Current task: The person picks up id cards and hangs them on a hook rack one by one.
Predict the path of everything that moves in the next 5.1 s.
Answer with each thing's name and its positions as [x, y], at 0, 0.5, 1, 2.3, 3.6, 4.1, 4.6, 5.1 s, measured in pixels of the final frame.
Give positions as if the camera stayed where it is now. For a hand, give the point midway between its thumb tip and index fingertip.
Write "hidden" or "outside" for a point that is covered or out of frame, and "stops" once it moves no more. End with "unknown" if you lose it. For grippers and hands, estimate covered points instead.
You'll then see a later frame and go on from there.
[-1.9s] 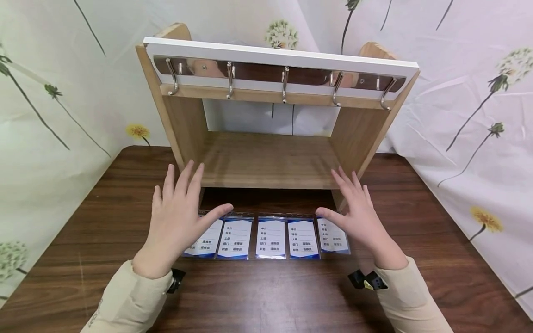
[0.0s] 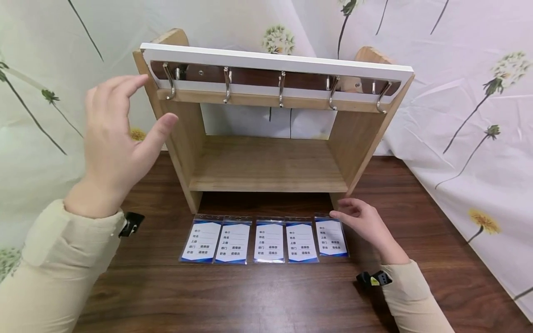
blue and white ID card in clear sleeve: [331, 237] [331, 237] [331, 237] [330, 236] [334, 247] [336, 253] stops
left hand: [150, 97] [144, 62] [152, 48] stops
right hand: [324, 208] [322, 214] [322, 218] [318, 226] [322, 236] [322, 242] stops

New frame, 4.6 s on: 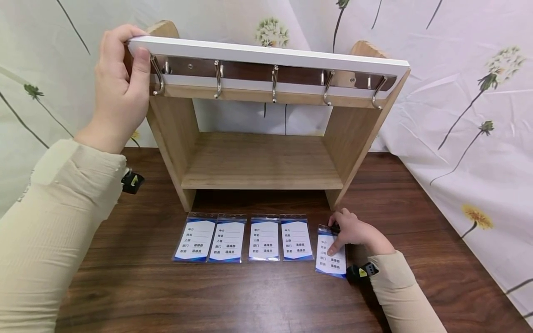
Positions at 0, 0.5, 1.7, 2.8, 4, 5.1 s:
blue and white ID card in clear sleeve: [331, 252] [331, 251] [335, 229] [340, 195] [360, 137] [363, 133]
right hand: [318, 240] [318, 240] [328, 214] [341, 180] [371, 116] [369, 108]

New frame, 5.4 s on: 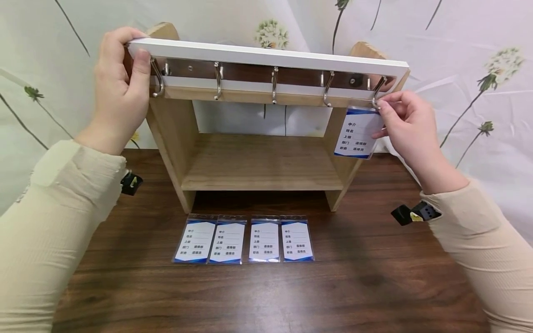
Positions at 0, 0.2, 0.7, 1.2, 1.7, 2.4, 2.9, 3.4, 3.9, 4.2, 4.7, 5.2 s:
right hand: [364, 106] [365, 104] [367, 107] [375, 116] [381, 136] [359, 165] [337, 183] [315, 197] [297, 211] [294, 217] [293, 221] [291, 224]

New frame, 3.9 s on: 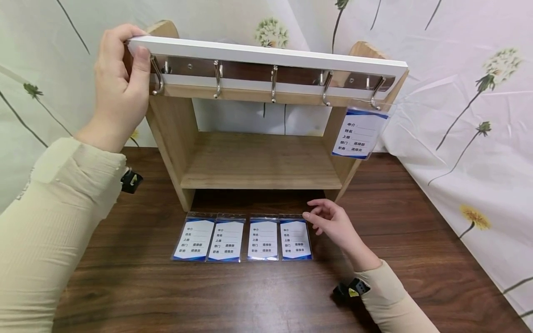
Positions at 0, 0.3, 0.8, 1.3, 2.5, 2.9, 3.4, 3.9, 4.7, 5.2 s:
blue and white ID card in clear sleeve: [295, 238] [295, 238] [295, 238] [295, 237] [296, 243] [296, 247] [296, 245] [299, 233] [300, 222] [301, 212]
right hand: [296, 210] [293, 216] [292, 220] [290, 223] [289, 235] [289, 237] [292, 232] [296, 220] [297, 205] [300, 197]

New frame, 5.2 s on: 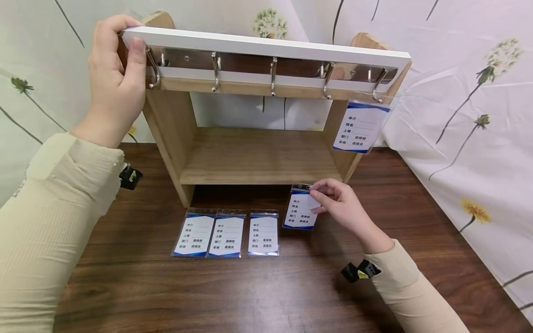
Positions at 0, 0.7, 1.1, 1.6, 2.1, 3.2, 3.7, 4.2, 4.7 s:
blue and white ID card in clear sleeve: [301, 208] [305, 185] [311, 171] [315, 158] [320, 141] [320, 128] stops
right hand: [300, 193] [304, 170] [308, 156] [312, 138] [322, 116] [321, 99] stops

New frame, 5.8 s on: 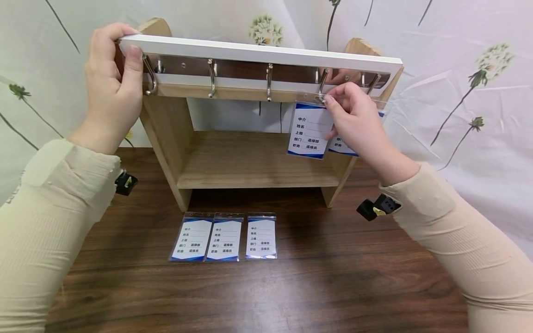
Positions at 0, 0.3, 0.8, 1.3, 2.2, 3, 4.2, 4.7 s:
right hand: [315, 100] [317, 106] [322, 124] [312, 150] [317, 156] [289, 182] [265, 218] [262, 223]

